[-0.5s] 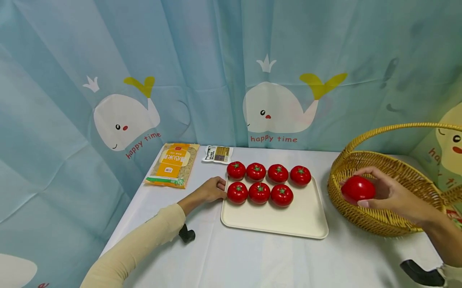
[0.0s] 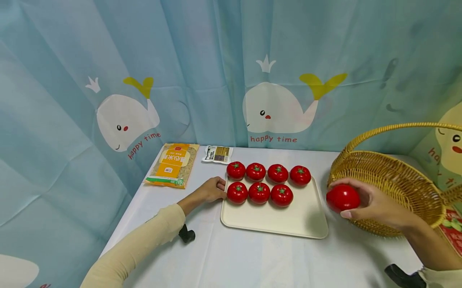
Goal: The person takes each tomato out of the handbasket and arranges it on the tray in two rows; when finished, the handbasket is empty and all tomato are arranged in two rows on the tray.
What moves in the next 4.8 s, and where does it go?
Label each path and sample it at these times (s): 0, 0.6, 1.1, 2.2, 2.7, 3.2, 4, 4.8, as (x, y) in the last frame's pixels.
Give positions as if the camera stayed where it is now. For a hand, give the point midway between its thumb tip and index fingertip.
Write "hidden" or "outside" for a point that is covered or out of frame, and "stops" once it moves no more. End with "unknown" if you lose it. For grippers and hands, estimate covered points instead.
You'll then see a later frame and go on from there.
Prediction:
red tomato: (343, 198) (327, 207) (315, 218) (307, 218) (307, 212) (307, 203) (309, 196) (306, 197)
right hand: (345, 199) (328, 209) (318, 212) (311, 214) (312, 209) (314, 200) (314, 193) (312, 195)

